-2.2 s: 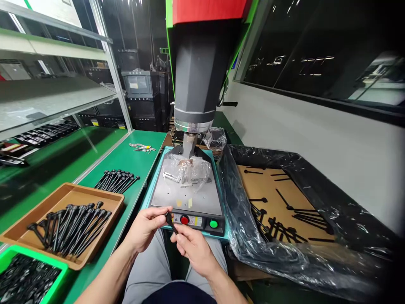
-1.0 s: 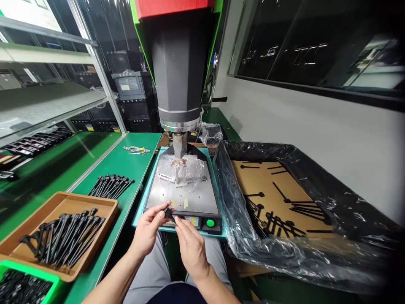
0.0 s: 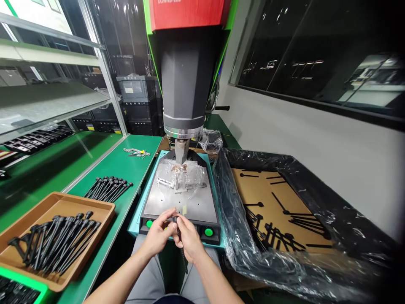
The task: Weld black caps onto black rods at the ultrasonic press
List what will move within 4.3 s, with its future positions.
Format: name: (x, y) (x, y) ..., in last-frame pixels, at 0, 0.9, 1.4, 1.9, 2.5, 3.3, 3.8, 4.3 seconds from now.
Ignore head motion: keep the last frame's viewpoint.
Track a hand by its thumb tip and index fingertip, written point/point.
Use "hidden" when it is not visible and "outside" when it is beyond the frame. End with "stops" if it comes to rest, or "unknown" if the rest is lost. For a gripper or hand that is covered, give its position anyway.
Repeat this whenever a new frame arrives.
black rod with round cap: (175, 220) (174, 205) hidden hidden hidden hidden hidden hidden
clear plastic film sheet: (182, 176) (187, 183) (184, 182) (181, 178) (182, 185) (179, 177) stops
left hand: (176, 223)/(175, 211) (175, 184)/(177, 184) (174, 184)/(177, 184) (173, 183)/(176, 183) (171, 187)/(174, 188) (159, 225)/(156, 231) (157, 224)/(154, 231) (160, 237)/(158, 245)
right hand: (178, 216)/(173, 214) (176, 189)/(176, 184) (184, 173)/(183, 168) (180, 168)/(179, 165) unknown

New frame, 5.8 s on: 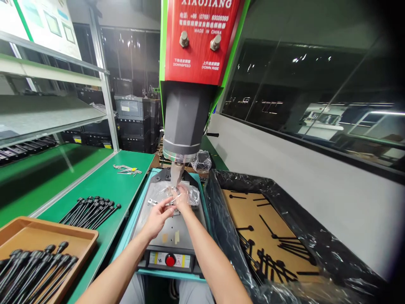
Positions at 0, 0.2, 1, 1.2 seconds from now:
black rod with round cap: hidden hidden (170, 246) (152, 251)
left hand: (174, 208)/(173, 198) (173, 202)/(173, 194) (165, 261)/(169, 254) (145, 263)/(146, 267)

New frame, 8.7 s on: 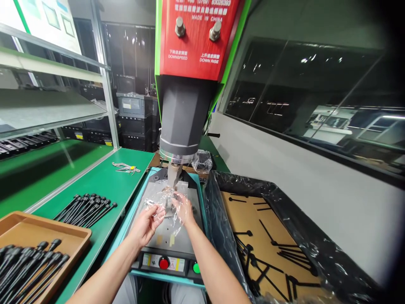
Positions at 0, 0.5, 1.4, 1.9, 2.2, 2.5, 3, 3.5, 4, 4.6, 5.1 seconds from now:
clear plastic film sheet: (165, 205) (163, 199) (163, 199) (161, 199) (163, 197) (163, 197) (163, 197) (163, 197) (163, 197) (162, 197) (163, 188)
left hand: (157, 207)/(158, 205) (156, 202)/(157, 202) (156, 205)/(155, 206) (156, 212)/(154, 213) (145, 250)/(141, 258) unknown
right hand: (172, 199)/(172, 193) (170, 189)/(170, 187) (186, 202)/(180, 204) (195, 225)/(190, 227) (195, 260)/(192, 265) (196, 267)/(193, 269) (194, 269)/(191, 275) (187, 258)/(185, 263) (181, 208)/(181, 206) (174, 196)/(174, 188) (175, 196)/(175, 193)

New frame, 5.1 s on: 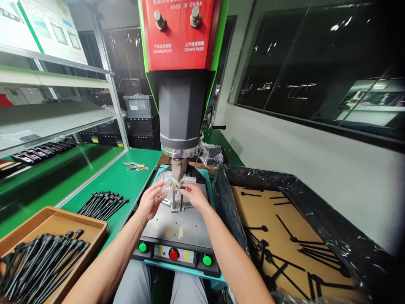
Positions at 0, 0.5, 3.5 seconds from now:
black rod with round cap: (181, 194) (184, 230) hidden
clear plastic film sheet: (168, 183) (172, 195) (47, 194)
left hand: (162, 188)/(163, 183) (170, 231)/(171, 221) (60, 207)/(57, 192)
right hand: (181, 191)/(180, 188) (179, 234)/(181, 224) (103, 227)/(104, 222)

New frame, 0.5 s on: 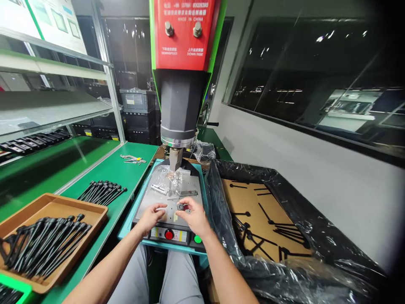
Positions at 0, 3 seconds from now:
clear plastic film sheet: (171, 180) (61, 174)
left hand: (168, 211)/(168, 205) (73, 185)/(67, 174)
right hand: (176, 212)/(178, 204) (110, 205)/(109, 203)

